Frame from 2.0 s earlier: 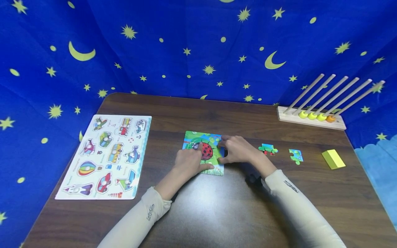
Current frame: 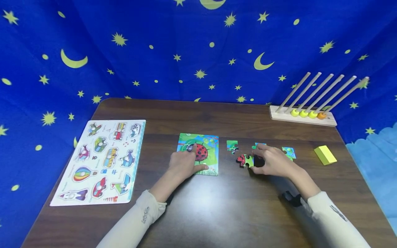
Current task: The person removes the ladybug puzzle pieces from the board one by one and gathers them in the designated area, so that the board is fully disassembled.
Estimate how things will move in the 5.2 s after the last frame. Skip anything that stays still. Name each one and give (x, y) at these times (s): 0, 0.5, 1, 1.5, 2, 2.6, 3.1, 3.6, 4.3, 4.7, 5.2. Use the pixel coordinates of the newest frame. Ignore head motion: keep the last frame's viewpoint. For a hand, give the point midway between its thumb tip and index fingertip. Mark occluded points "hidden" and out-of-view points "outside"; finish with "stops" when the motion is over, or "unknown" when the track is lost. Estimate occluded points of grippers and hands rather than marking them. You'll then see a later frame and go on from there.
red and light green puzzle piece: (246, 161) (270, 168) (287, 169) (293, 169) stops
left hand: (200, 156) (200, 157) (200, 157) (200, 156) (200, 156) (198, 155) (186, 156) stops
right hand: (250, 161) (274, 169) (291, 171) (295, 171) (296, 170) (278, 167) (240, 165) (215, 162) (196, 154) stops

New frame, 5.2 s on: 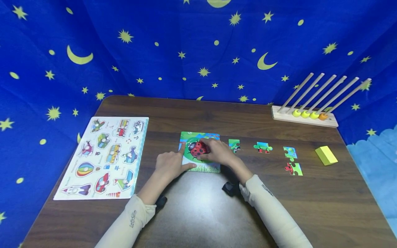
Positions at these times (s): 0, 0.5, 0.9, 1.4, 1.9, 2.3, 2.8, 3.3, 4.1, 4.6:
red black-spotted puzzle piece: (199, 149) (199, 150) (199, 149) (200, 149) (200, 148) (201, 149) (212, 155) (225, 159) (248, 164) (261, 166)
right hand: (196, 150) (197, 150) (196, 151) (197, 152) (197, 152) (199, 152) (211, 156) (223, 160) (246, 163) (260, 166)

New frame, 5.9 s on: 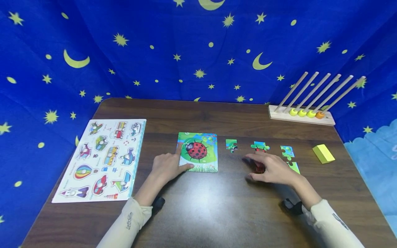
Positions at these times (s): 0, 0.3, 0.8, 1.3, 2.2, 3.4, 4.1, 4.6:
right hand: (245, 166) (228, 166) (196, 155) (187, 152) stops

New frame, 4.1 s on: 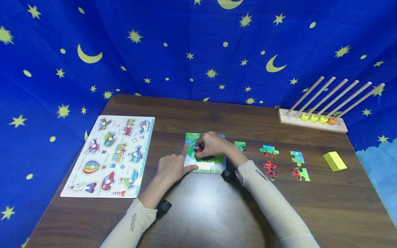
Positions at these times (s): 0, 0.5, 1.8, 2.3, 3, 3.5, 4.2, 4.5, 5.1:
green puzzle piece with ladybug face: (194, 149) (194, 149) (198, 150) (219, 155) (242, 164) (244, 166) hidden hidden hidden
left hand: (191, 155) (191, 155) (194, 165) (188, 159) (188, 160) (188, 159) (207, 166) stops
right hand: (196, 154) (197, 155) (199, 154) (219, 156) (243, 165) (244, 168) (219, 164) (213, 163) (213, 164)

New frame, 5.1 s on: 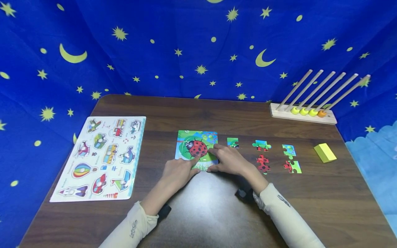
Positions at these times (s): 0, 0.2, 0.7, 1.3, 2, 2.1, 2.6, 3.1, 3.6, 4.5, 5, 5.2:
light green and white corner puzzle piece: (211, 162) (211, 162) (211, 161) (211, 161) (229, 163) (232, 164) (250, 169) (267, 175) (288, 183) (300, 184) stops
right hand: (206, 161) (206, 161) (206, 161) (208, 161) (225, 165) (228, 165) (246, 170) (262, 175) (283, 182) (295, 184) (287, 181) (273, 181)

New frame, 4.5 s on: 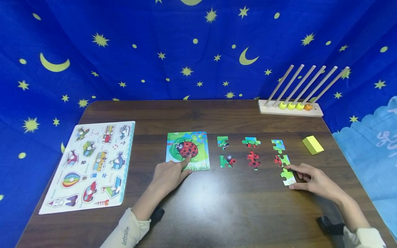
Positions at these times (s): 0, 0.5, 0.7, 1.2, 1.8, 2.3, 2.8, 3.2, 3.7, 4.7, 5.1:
green and white edge puzzle piece: (192, 165) (192, 165) (192, 165) (192, 165) (192, 165) (188, 164) (188, 164) (188, 164) (187, 164) (190, 161) (207, 160)
left hand: (190, 165) (191, 163) (187, 162) (174, 165) stops
right hand: (285, 178) (276, 175) (262, 176) (216, 172) (187, 167) (189, 164) (189, 164) (188, 164) (188, 162) (191, 162) (208, 161)

